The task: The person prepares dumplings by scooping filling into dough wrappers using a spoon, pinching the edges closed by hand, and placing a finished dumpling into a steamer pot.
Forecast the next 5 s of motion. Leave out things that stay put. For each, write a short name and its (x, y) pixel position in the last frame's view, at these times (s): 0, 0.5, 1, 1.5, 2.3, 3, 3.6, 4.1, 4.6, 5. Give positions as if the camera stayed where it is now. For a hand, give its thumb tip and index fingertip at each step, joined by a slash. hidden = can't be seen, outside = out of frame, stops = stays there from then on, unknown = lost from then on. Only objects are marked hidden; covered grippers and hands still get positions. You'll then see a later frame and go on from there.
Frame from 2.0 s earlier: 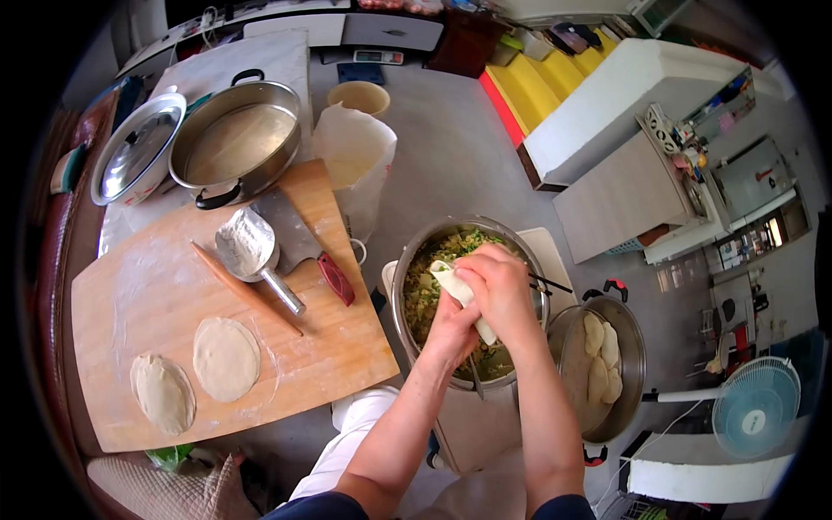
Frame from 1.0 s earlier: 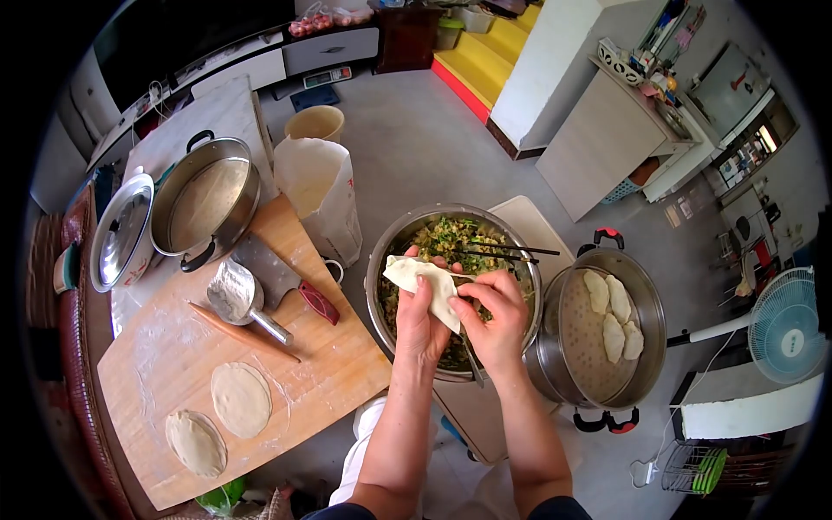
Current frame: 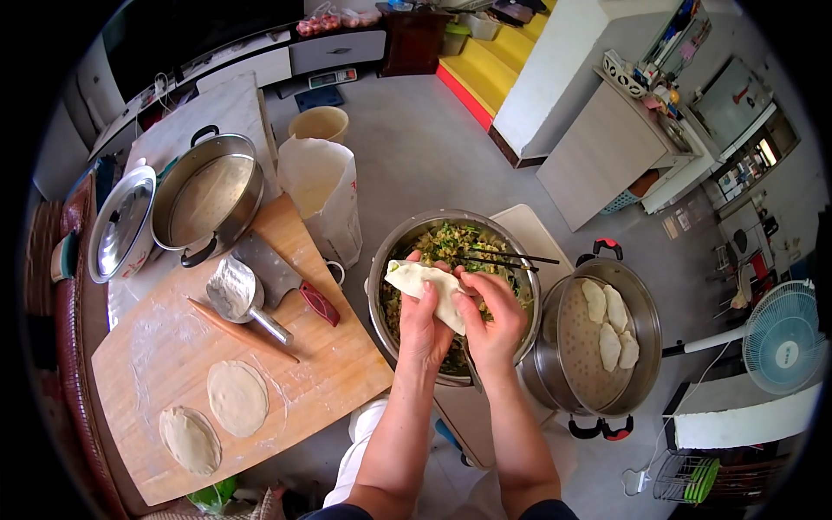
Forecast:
filled dough dumpling: (430, 289) (433, 290) (448, 291) (489, 290) (535, 317) stops
left hand: (428, 283)/(419, 254) (430, 281)/(419, 253) (429, 281)/(424, 253) (500, 303)/(474, 265) (491, 325)/(496, 318) (507, 316)/(504, 306) (514, 325)/(507, 306) (509, 320)/(507, 295) (513, 318)/(509, 302) (507, 314)/(505, 305)
right hand: (461, 292)/(470, 279) (456, 315)/(493, 253) (463, 348)/(462, 268) (514, 322)/(502, 264) (564, 330)/(533, 284) (568, 325)/(541, 283) (568, 325)/(542, 282) (561, 334)/(541, 283) stops

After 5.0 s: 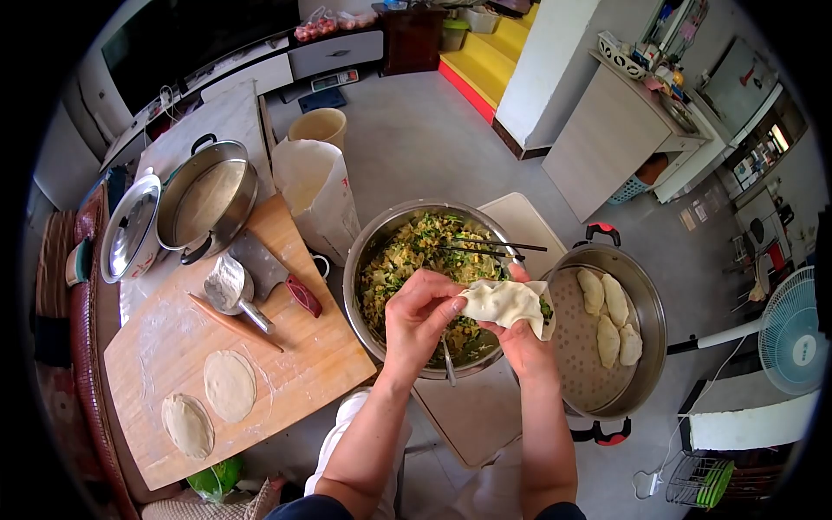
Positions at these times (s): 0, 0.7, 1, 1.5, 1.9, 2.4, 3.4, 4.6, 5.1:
filled dough dumpling: (504, 304) (503, 306) (501, 306) (498, 310) (493, 317) (484, 322) (481, 317) (476, 322) (474, 323)
left hand: (464, 301)/(462, 291) (462, 302)/(460, 285) (462, 298)/(462, 289) (466, 306)/(464, 291) (495, 356)/(486, 288) (487, 349)/(484, 283) (479, 341)/(483, 298) (486, 344)/(494, 305) (485, 343)/(494, 309)
right hand: (522, 325)/(514, 267) (514, 327)/(509, 266) (511, 329)/(510, 267) (492, 333)/(503, 272) (472, 338)/(489, 288) (464, 336)/(486, 300) (490, 334)/(511, 313) (495, 317)/(496, 305) (486, 319)/(489, 309)

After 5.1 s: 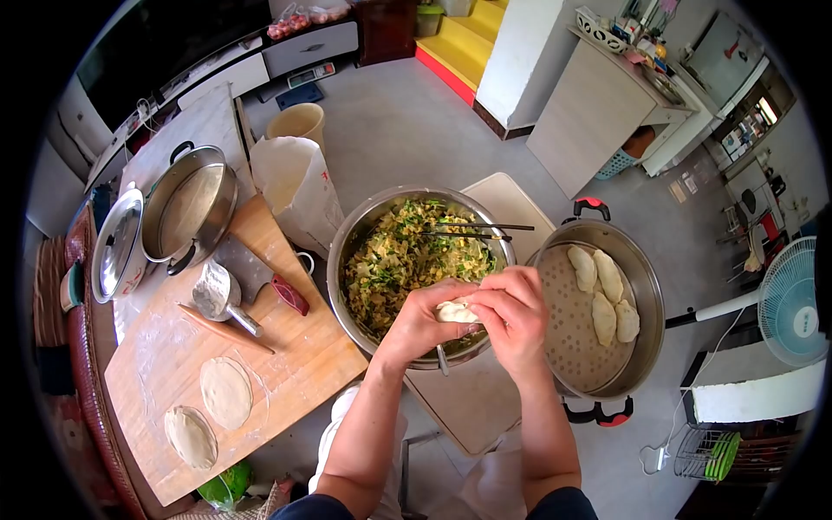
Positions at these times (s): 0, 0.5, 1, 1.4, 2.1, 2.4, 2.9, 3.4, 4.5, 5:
left hand: (474, 330)/(480, 294) (474, 328)/(477, 286) (468, 328)/(470, 286) (468, 324)/(469, 281) (471, 329)/(474, 288) stops
right hand: (472, 305)/(474, 295) (485, 302)/(498, 270) (511, 308)/(510, 288) (509, 300)/(510, 288) (503, 306)/(507, 295) (504, 301)/(505, 290) (498, 311)/(502, 288) (500, 302)/(504, 290) (493, 301)/(496, 292) (487, 302)/(492, 282)

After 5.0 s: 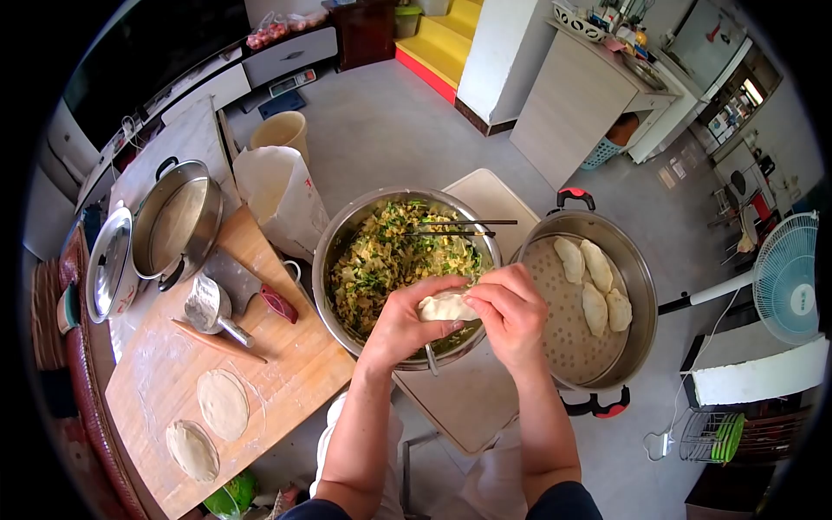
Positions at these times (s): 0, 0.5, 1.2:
filled dough dumpling: (451, 305) (453, 306) (441, 286)
left hand: (460, 328)/(461, 284) (427, 353)/(418, 240) (449, 294)/(441, 249)
right hand: (469, 300)/(472, 279) (487, 296)/(468, 276) (467, 289)/(466, 262)

